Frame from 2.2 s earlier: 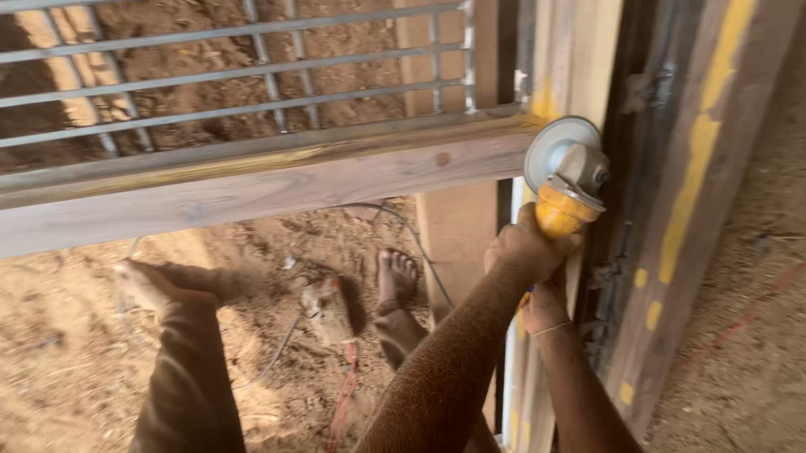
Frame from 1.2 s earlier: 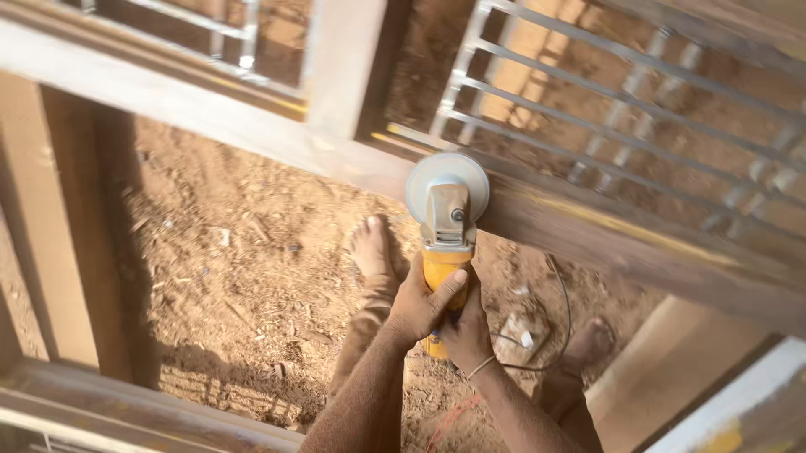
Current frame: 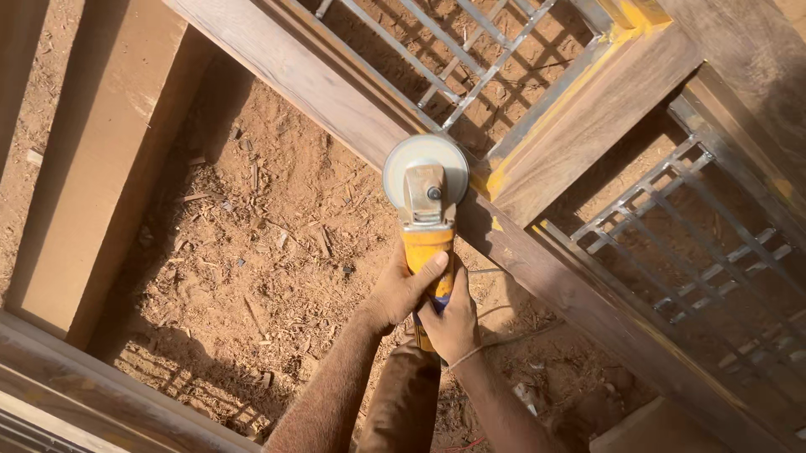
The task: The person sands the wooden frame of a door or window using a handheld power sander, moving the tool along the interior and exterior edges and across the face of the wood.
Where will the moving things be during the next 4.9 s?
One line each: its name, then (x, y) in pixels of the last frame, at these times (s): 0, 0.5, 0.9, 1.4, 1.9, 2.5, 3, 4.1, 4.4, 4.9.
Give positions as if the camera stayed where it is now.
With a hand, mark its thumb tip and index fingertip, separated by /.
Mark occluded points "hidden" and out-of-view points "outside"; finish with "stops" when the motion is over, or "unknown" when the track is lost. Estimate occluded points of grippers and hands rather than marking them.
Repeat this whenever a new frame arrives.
yellow handheld disc sander: (428, 239) (670, 335) outside outside outside outside outside outside outside outside
left hand: (445, 256)/(431, 229) (718, 382)/(669, 325) outside outside outside outside outside outside outside outside
right hand: (414, 293)/(443, 261) (620, 365)/(633, 350) (805, 389)/(798, 381) outside outside outside outside outside outside outside

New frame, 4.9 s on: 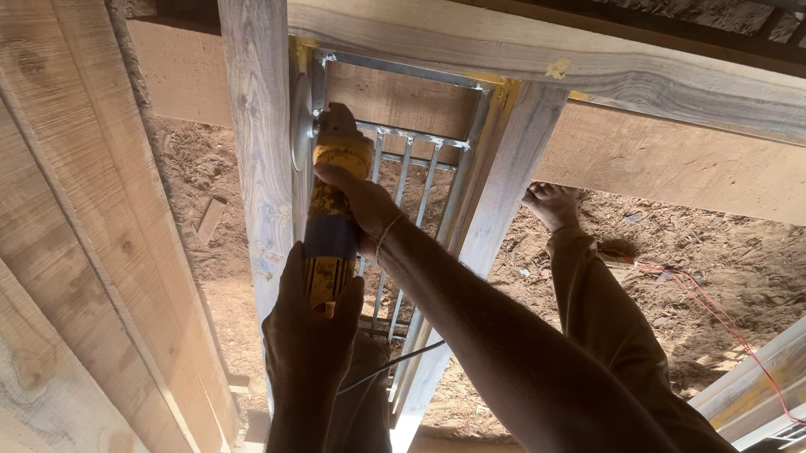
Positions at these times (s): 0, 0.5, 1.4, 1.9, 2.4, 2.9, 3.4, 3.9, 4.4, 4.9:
yellow handheld disc sander: (338, 186) (341, 182) (340, 212) (437, 206) (206, 81) outside outside outside outside outside
left hand: (355, 283)/(298, 247) (359, 284)/(302, 241) (376, 310)/(308, 276) (456, 235)/(455, 217) (229, 96)/(256, 79) outside outside outside outside outside
right hand: (319, 171)/(321, 187) (324, 166)/(325, 182) (325, 209)/(334, 217) (439, 269)/(450, 202) (256, 133)/(249, 55) outside outside outside outside outside

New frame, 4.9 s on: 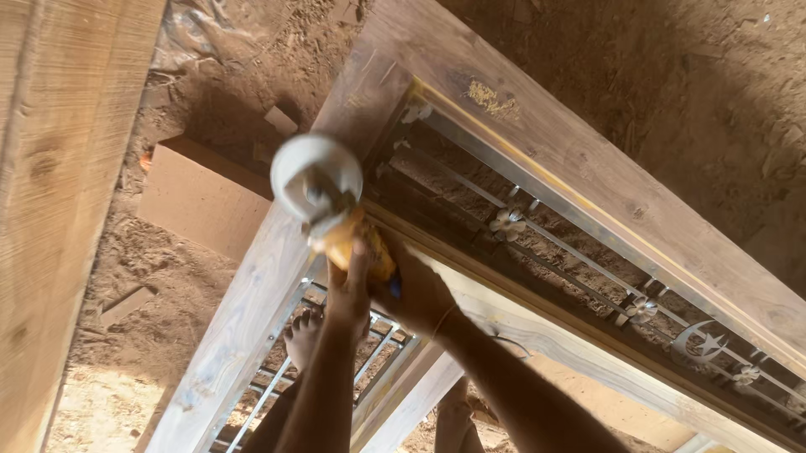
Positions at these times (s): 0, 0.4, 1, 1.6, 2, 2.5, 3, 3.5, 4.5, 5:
yellow handheld disc sander: (340, 229) (513, 145) (633, 189) (407, 122) (359, 232) (460, 111) (338, 236) (277, 336) (417, 168) (327, 309)
left hand: (359, 241)/(348, 225) (538, 160)/(502, 150) (456, 99)/(424, 22) (444, 172)/(416, 172) (386, 252)/(364, 238) (474, 138)/(435, 134) (360, 252)/(344, 235) (300, 343)/(304, 318) (429, 259)/(360, 223) (340, 332)/(340, 307)
right hand: (363, 275)/(383, 216) (514, 201)/(528, 161) (614, 230)/(614, 207) (419, 169)/(426, 136) (381, 277)/(400, 227) (456, 176)/(475, 136) (366, 276)/(379, 230) (329, 364)/(317, 317) (433, 212)/(444, 169) (357, 346)/(356, 304)

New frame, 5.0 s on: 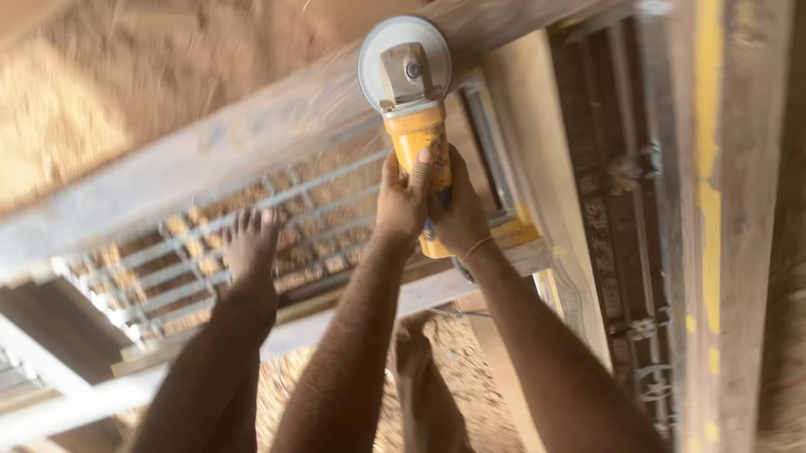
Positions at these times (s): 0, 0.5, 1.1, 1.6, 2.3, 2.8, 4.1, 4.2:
yellow handheld disc sander: (417, 132) (232, 226) (57, 295) (75, 289) (455, 123) outside (278, 213) (217, 246)
left hand: (424, 157)/(415, 148) (228, 244)/(245, 227) (46, 314)/(91, 295) (72, 306)/(118, 285) (477, 136)/(449, 126) outside/(635, 14) (262, 239)/(277, 233) (192, 267)/(211, 256)
right hand: (423, 187)/(444, 149) (248, 265)/(268, 217) (71, 326)/(80, 277) (109, 322)/(108, 264) (483, 172)/(494, 122) (695, 56)/(696, 34) (306, 246)/(322, 214) (243, 277)/(253, 234)

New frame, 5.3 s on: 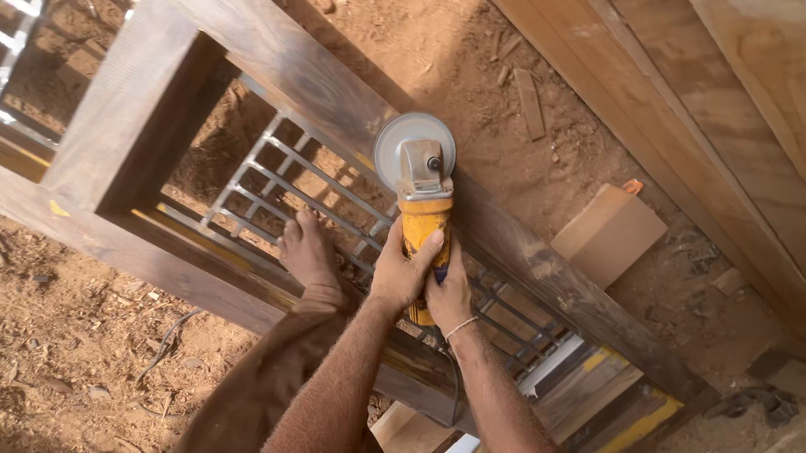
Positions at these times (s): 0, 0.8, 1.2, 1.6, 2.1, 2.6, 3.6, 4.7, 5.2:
yellow handheld disc sander: (424, 216) (673, 314) (737, 336) (783, 373) (723, 316) (659, 257) (773, 356) (767, 325) (729, 378)
left hand: (439, 238)/(415, 213) (697, 347)/(659, 308) (759, 370)/(726, 328) (737, 350)/(769, 306) (725, 344)/(693, 307) (676, 288)/(651, 256) (702, 298)/(766, 273) (763, 346)/(745, 312) (726, 404)/(713, 365)
right hand: (421, 259)/(448, 226) (649, 342)/(668, 324) (702, 352)/(715, 342) (774, 386)/(757, 369) (705, 333)/(699, 320) (641, 293)/(655, 269) (755, 377)/(727, 354) (744, 349)/(734, 332) (712, 393)/(690, 382)

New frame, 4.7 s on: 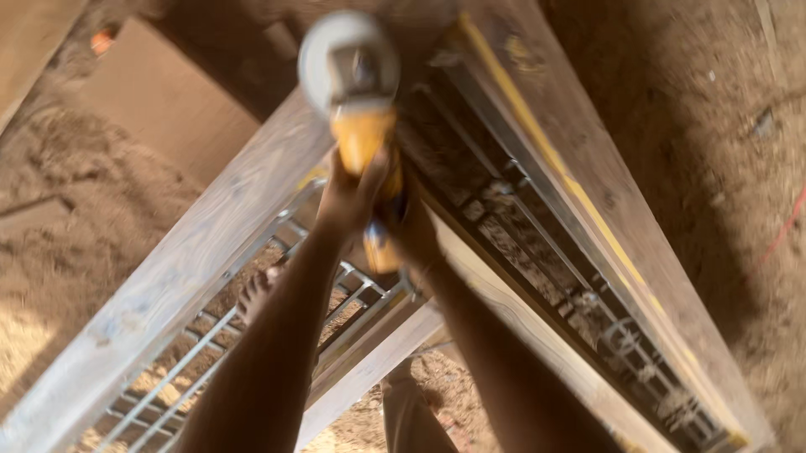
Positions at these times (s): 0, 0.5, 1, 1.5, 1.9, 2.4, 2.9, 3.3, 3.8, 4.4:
yellow handheld disc sander: (363, 132) (517, 106) (594, 262) (647, 379) (687, 429) (646, 392) (592, 315) (521, 218) (420, 52) (621, 302)
left hand: (378, 162)/(358, 141) (541, 141)/(498, 116) (623, 290)/(580, 258) (683, 416)/(638, 376) outside/(668, 419) (680, 422)/(642, 385) (625, 344)/(584, 309) (549, 244)/(508, 218) (445, 85)/(409, 70) (645, 333)/(597, 296)
right hand: (366, 206)/(385, 161) (507, 169)/(523, 151) (588, 310)/(587, 282) (642, 424)/(635, 395) outside/(662, 434) (630, 422)/(624, 407) (569, 347)/(567, 331) (491, 262)/(504, 243) (410, 139)/(437, 110) (608, 346)/(599, 320)

